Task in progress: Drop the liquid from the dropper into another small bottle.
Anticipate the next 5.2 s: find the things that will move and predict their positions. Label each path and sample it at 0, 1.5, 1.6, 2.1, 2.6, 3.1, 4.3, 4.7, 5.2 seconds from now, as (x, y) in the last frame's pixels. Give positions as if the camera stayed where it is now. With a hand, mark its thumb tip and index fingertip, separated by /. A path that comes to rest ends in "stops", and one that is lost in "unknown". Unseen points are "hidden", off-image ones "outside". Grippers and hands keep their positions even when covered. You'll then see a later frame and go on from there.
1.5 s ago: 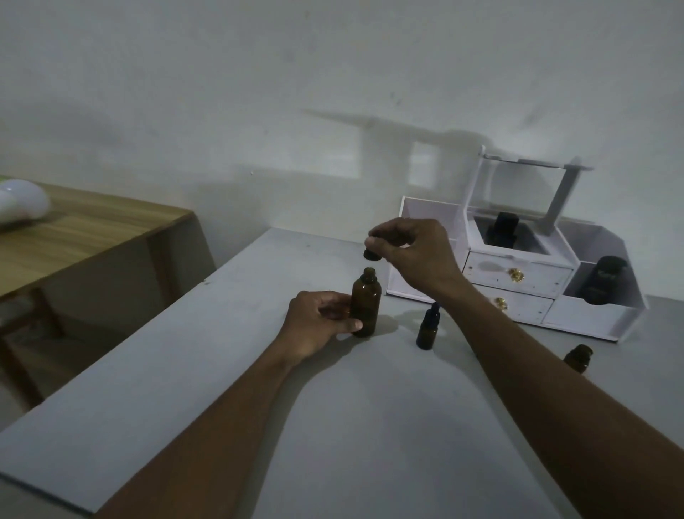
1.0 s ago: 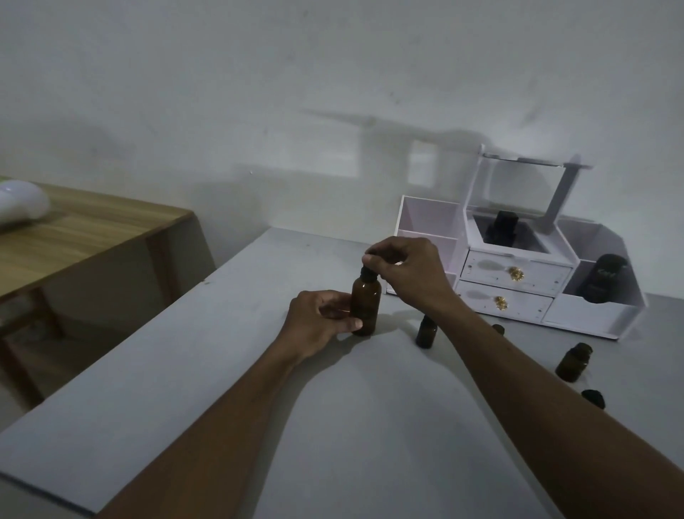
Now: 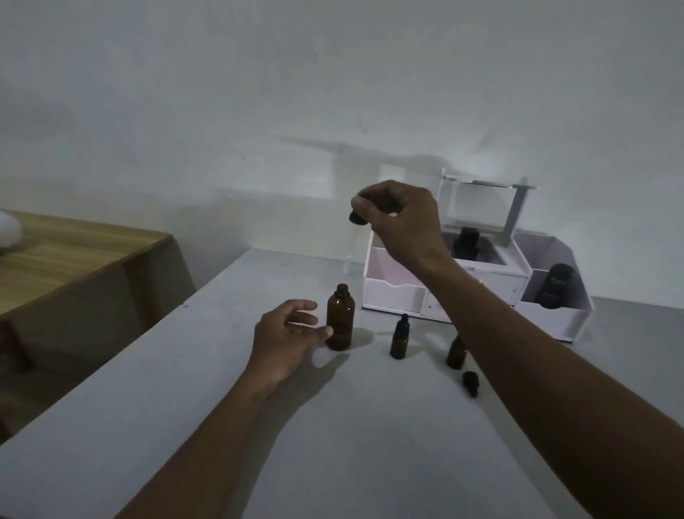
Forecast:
large glass dropper with black cap: (358, 217) (489, 288) (488, 290) (482, 293) (475, 256) (379, 235) (342, 290) (347, 258) (471, 217)
left hand: (332, 330)/(317, 306) (462, 362)/(454, 340) (462, 362)/(454, 339) (460, 361)/(454, 340) (433, 370)/(426, 349) (343, 335)/(320, 306) (349, 330)/(332, 304) (348, 332)/(330, 304) (397, 337)/(392, 323)
right hand: (357, 199)/(358, 198) (488, 270)/(487, 266) (486, 271)/(484, 271) (481, 273)/(479, 274) (476, 239)/(478, 233) (381, 222)/(381, 217) (344, 274)/(344, 273) (344, 241)/(346, 242) (477, 197)/(475, 197)

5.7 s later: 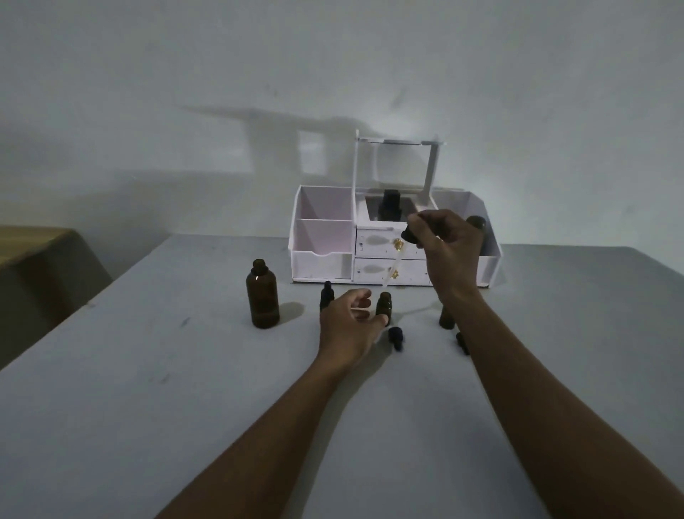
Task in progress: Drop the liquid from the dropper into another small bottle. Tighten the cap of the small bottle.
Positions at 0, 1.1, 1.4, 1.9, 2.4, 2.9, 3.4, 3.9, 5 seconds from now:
large glass dropper with black cap: (410, 235) (399, 255) (398, 252) (353, 204) (288, 198) (263, 249) (261, 263) stops
small black dropper cap: (395, 336) (395, 336) (395, 336) (395, 336) (395, 336) (395, 336) (395, 336) (395, 335) (388, 289)
left hand: (388, 314)/(367, 287) (385, 313)/(379, 297) (385, 311)/(379, 295) (356, 330)/(350, 312) (266, 303)/(236, 274) (273, 302)/(254, 279) (271, 305)/(244, 275) (340, 331)/(332, 317) (390, 311)/(385, 291)
right hand: (410, 217)/(411, 216) (399, 237)/(400, 244) (397, 234)/(398, 239) (355, 188)/(357, 182) (288, 184)/(290, 179) (256, 236)/(259, 229) (270, 246)/(273, 229) (410, 342)/(380, 330) (382, 287)/(384, 278)

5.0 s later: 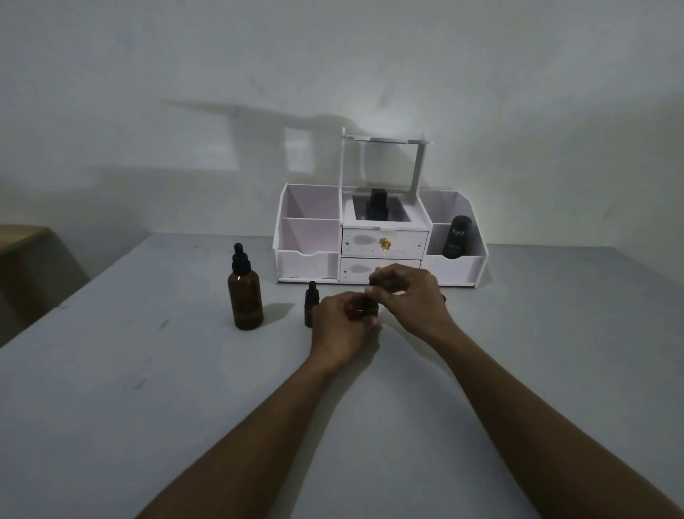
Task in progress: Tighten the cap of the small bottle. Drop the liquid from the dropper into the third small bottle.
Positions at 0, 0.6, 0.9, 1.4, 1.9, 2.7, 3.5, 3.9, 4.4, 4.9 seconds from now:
large glass dropper with black cap: (240, 263) (240, 263) (240, 263) (240, 263) (240, 263) (240, 263) (242, 264) (243, 264) (243, 264) (236, 229)
left hand: (375, 313)/(370, 292) (376, 315)/(373, 297) (375, 315)/(373, 296) (376, 316)/(373, 295) (377, 316)/(374, 297) (359, 324)/(349, 303) (238, 322)/(233, 292) stops
right hand: (367, 288)/(370, 279) (363, 296)/(371, 274) (363, 296)/(370, 278) (372, 293)/(371, 277) (366, 295)/(374, 283) (371, 276)/(378, 258) (237, 252)/(245, 239) (237, 250)/(242, 244) (239, 247)/(241, 243) (231, 212)/(236, 214)

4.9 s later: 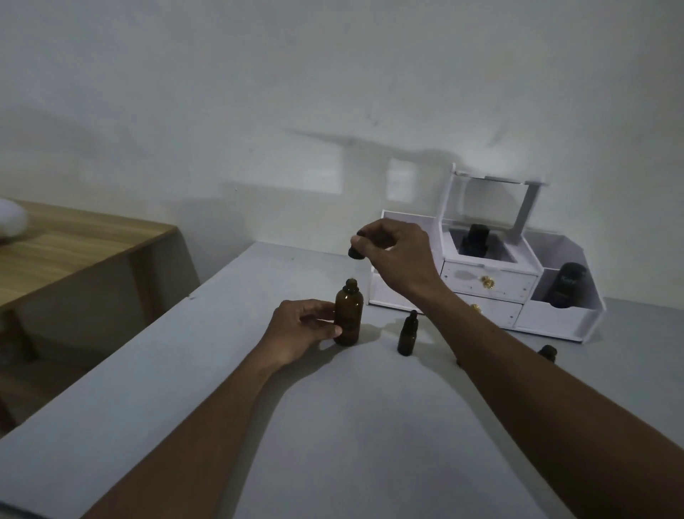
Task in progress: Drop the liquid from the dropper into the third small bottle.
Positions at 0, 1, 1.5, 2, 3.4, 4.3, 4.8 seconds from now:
large glass dropper with black cap: (357, 253) (619, 289) (607, 302) (603, 304) (569, 267) (387, 233) (355, 278)
left hand: (339, 332)/(337, 306) (554, 371)/(528, 339) (558, 374)/(537, 341) (557, 371)/(548, 348) (505, 386)/(502, 366) (357, 331)/(347, 298) (355, 328)/(345, 298)
right hand: (357, 237)/(359, 239) (624, 276)/(619, 273) (612, 285)/(608, 283) (609, 287)/(604, 286) (575, 249)/(572, 244) (391, 219)/(390, 214) (354, 264)/(354, 258)

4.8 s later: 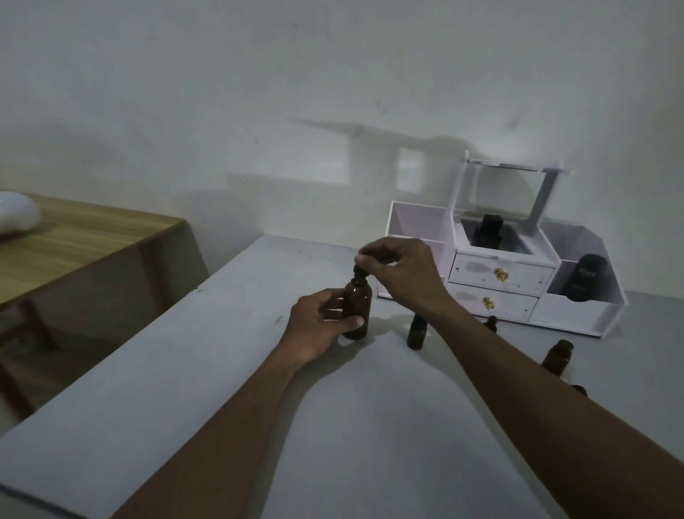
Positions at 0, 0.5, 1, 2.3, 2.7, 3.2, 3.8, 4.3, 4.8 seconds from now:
large glass dropper with black cap: (361, 270) (360, 277) (362, 255) (622, 284) (614, 288) (606, 294) (606, 297) (625, 271) (461, 221)
left hand: (361, 321)/(351, 290) (362, 319)/(350, 290) (361, 321)/(348, 292) (566, 376)/(544, 343) (563, 372)/(548, 347) (561, 367)/(548, 346) (559, 367)/(548, 347) (576, 376)/(554, 349) (370, 298)/(365, 293)
right hand: (360, 256)/(360, 250) (361, 262)/(360, 260) (360, 240)/(362, 239) (627, 266)/(624, 271) (618, 272)/(616, 273) (607, 276)/(606, 276) (605, 275)/(608, 285) (626, 248)/(627, 249) (470, 205)/(467, 199)

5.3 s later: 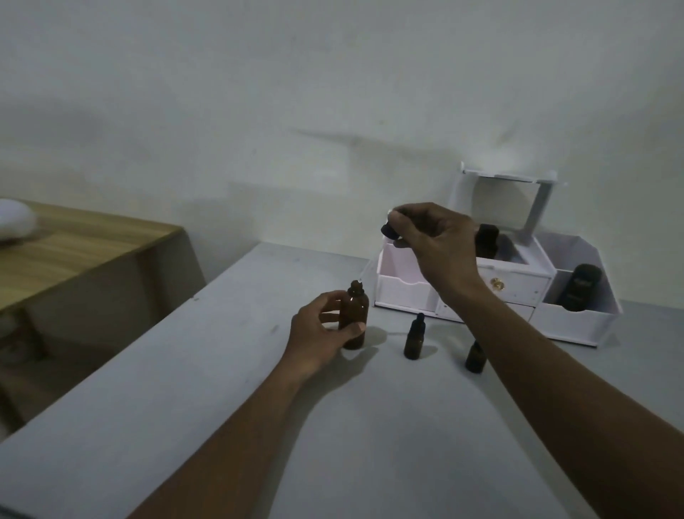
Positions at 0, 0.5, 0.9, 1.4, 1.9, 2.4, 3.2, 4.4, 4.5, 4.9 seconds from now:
large glass dropper with black cap: (391, 230) (357, 270) (355, 287) (355, 287) (354, 287) (363, 251) (634, 271) (608, 303) (607, 303) (606, 308)
left hand: (363, 325)/(346, 294) (362, 323)/(347, 297) (361, 327)/(348, 300) (352, 333)/(344, 303) (351, 334)/(343, 303) (351, 337)/(340, 301) (570, 379)/(556, 354) (561, 382)/(550, 357) stops
right hand: (394, 215)/(393, 209) (354, 255)/(355, 252) (353, 270)/(354, 266) (352, 271)/(353, 267) (353, 270)/(352, 270) (359, 234)/(361, 236) (640, 250)/(635, 253) (614, 286)/(611, 289) (612, 286)/(611, 290) (605, 286)/(608, 293)

